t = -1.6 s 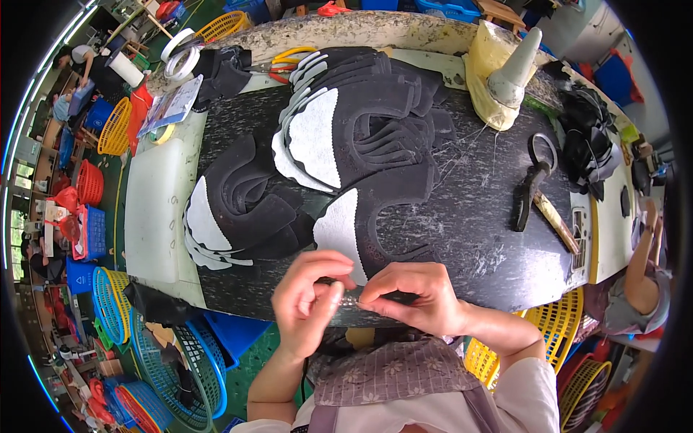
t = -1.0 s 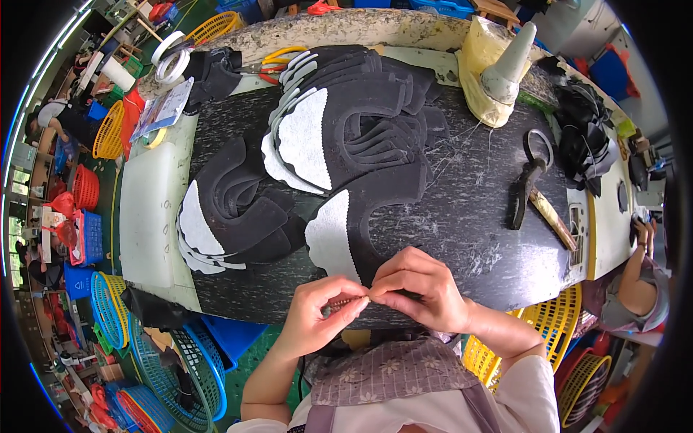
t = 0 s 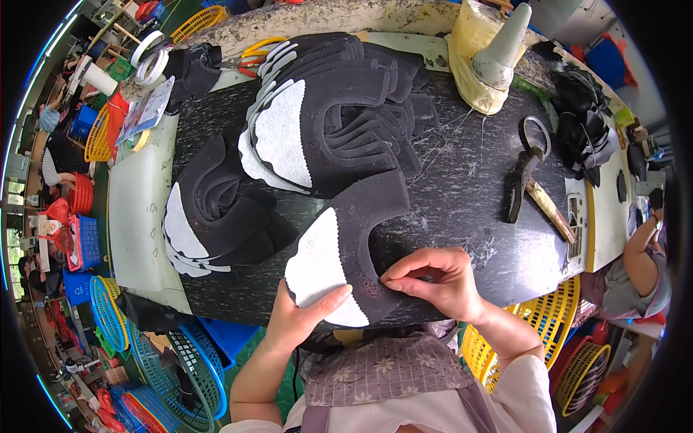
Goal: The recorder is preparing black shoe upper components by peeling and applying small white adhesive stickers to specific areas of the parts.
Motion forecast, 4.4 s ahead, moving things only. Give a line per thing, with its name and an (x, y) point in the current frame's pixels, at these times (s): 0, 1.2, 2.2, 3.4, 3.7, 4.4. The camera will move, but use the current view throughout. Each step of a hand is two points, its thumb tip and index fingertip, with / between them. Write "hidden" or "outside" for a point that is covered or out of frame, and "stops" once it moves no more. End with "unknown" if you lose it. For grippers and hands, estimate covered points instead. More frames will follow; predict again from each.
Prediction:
black shoe upper with white toe patch: (353, 254) (373, 269) (348, 249) (184, 252) (175, 245) (116, 188)
left hand: (344, 290)/(335, 268) (361, 303)/(355, 284) (359, 292)/(334, 244) (150, 248)/(130, 239) (153, 242)/(143, 235) (197, 321)/(184, 306)
right hand: (395, 285)/(392, 277) (379, 303)/(405, 292) (384, 281)/(386, 263) (459, 167)/(462, 152) (344, 238)/(326, 226) (190, 222)/(160, 210)

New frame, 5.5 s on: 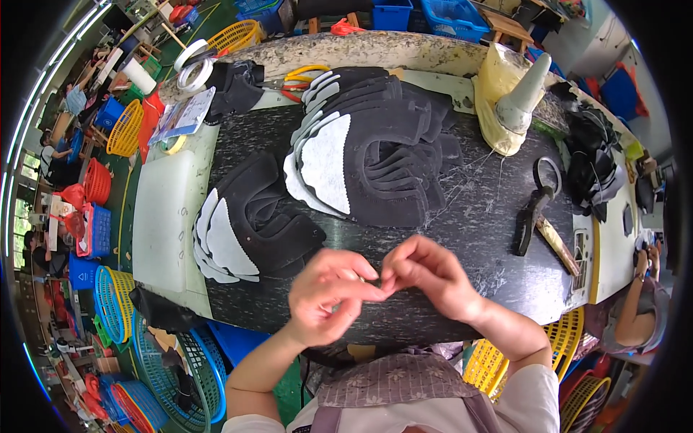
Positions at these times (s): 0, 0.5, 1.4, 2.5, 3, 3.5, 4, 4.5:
black shoe upper with white toe patch: (354, 165) (351, 170) (370, 258) (369, 278) (240, 222) stops
left hand: (356, 284)/(374, 282) (326, 173)/(307, 145) (356, 293)/(358, 295) (365, 319)/(341, 269) (198, 265)/(187, 241) (337, 304)/(322, 248) (352, 306)/(352, 263) (314, 173)/(293, 147)
right hand: (403, 266)/(393, 267) (421, 248)/(415, 241) (400, 298)/(399, 288) (382, 317)/(393, 304) (262, 245)/(260, 232) (335, 312)/(322, 295) (367, 300)/(357, 290) (381, 220)/(379, 214)

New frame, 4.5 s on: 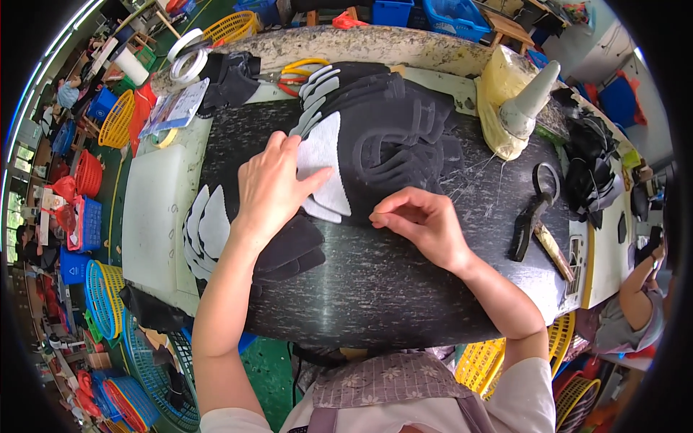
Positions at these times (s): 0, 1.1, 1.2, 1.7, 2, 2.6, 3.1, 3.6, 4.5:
black shoe upper with white toe patch: (345, 162) (376, 259) (381, 263) (423, 310) (407, 289) (269, 229) (225, 223) stops
black shoe upper with white toe patch: hidden (337, 171) (337, 171) (337, 171) (337, 171) (337, 171) (344, 245) (350, 264) (350, 264)
left hand: (315, 170)/(294, 142) (371, 309)/(371, 300) (370, 311)/(368, 301) (373, 325)/(373, 307) (371, 323)/(370, 304) (262, 253)/(251, 241) (282, 294)/(274, 280) (339, 314)/(336, 303) (365, 339)/(372, 338)
right hand: (384, 222)/(381, 215) (391, 300)/(390, 293) (388, 304)/(391, 296) (390, 326)/(415, 300) (385, 330)/(389, 299) (358, 254)/(356, 240) (371, 306)/(362, 285) (342, 341)/(335, 321) (378, 339)/(379, 330)

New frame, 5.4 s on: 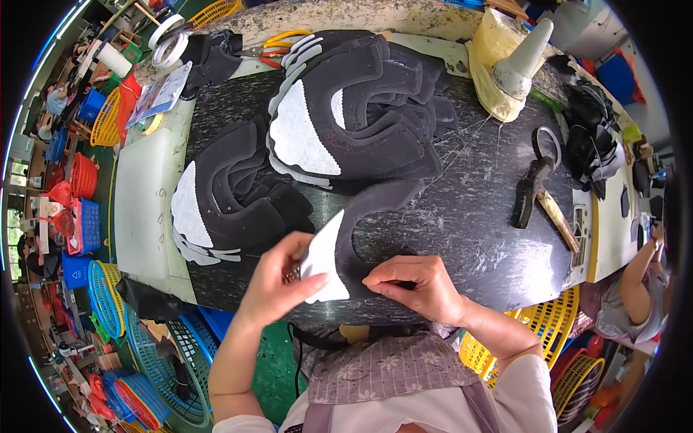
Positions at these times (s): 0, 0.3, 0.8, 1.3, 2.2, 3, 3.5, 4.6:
black shoe upper with white toe patch: (346, 249) (354, 250) (378, 258) (387, 257) (394, 275) (240, 209) (212, 203) (212, 203)
black shoe upper with white toe patch: (322, 124) (322, 124) (322, 124) (322, 124) (322, 124) (322, 124) (337, 217) (347, 257)
bunch of small shiny metal pieces: (292, 273) hidden hidden hidden hidden hidden (271, 297) hidden
left hand: (330, 274)/(320, 257) (336, 289)/(338, 280) (353, 295)/(356, 284) (362, 295)/(362, 284) (371, 310)/(365, 283) (245, 237)/(222, 219) (284, 286)/(268, 233) (338, 289)/(331, 269)
right hand: (378, 287)/(372, 281) (389, 289)/(383, 281) (385, 298)/(383, 287) (392, 299)/(390, 289) (388, 313)/(406, 295) (321, 229)/(316, 206) (366, 283)/(355, 273) (382, 290)/(382, 281)

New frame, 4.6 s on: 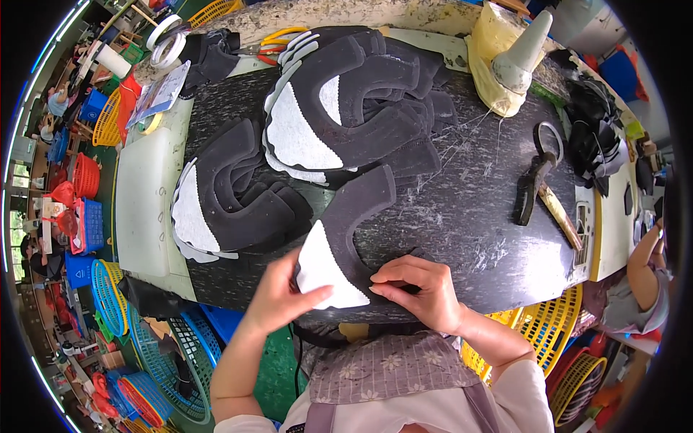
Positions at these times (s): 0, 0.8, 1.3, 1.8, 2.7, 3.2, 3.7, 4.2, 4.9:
black shoe upper with white toe patch: (343, 254) (365, 262) (389, 272) (375, 263) (212, 191) stops
black shoe upper with white toe patch: (317, 121) (317, 121) (317, 121) (317, 121) (327, 140) (338, 232) (343, 236) (348, 265) (350, 272)
bunch of small shiny metal pieces: hidden hidden hidden hidden (227, 262) (336, 314) hidden hidden hidden
left hand: (335, 286)/(328, 266) (352, 300)/(352, 285) (363, 308)/(362, 291) (362, 308)/(356, 288) (232, 270)/(209, 228) (353, 312)/(341, 249) (311, 237)/(296, 211) (344, 297)/(345, 280) (348, 299)/(351, 282)
right hand: (379, 288)/(379, 279) (384, 302)/(381, 294) (384, 305)/(401, 293) (380, 310)/(391, 298) (365, 207)/(357, 193) (367, 310)/(357, 294) (396, 273)/(395, 268) (393, 285)/(390, 278) (388, 308)/(384, 301)

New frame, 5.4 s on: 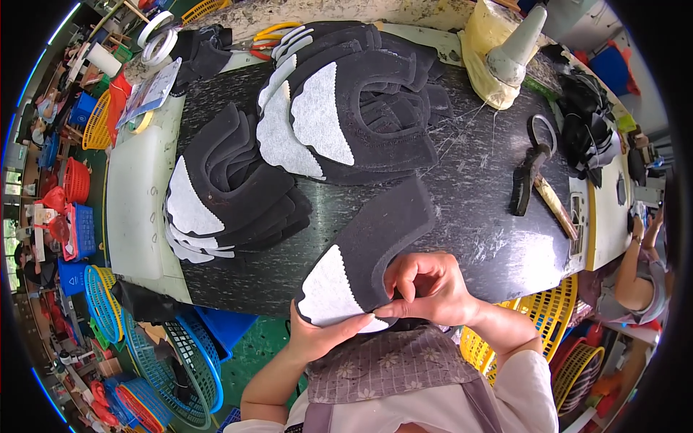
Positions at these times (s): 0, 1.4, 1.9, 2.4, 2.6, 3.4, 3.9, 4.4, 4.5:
black shoe upper with white toe patch: (364, 276) (195, 191) stops
black shoe upper with white toe patch: (348, 110) (354, 106) (347, 228) (347, 228) (356, 242) (353, 243) (364, 254) (386, 274) (379, 272)
bunch of small shiny metal pieces: hidden (225, 260) (304, 302) hidden hidden hidden hidden hidden hidden
left hand: (369, 325)/(357, 277) (219, 260)/(210, 239) (322, 297)/(323, 283) (306, 226)/(299, 216) (337, 260)/(321, 238) (356, 296)/(349, 278) (359, 299)/(353, 280) (359, 317)/(350, 271) (355, 317)/(345, 276)
right hand: (387, 314)/(408, 302) (352, 170)/(342, 137) (364, 315)/(362, 298) (397, 272)/(398, 266) (385, 281)/(387, 275) (393, 286)/(390, 276) (379, 291)/(380, 282) (379, 317)/(367, 304) (372, 313)/(361, 305)

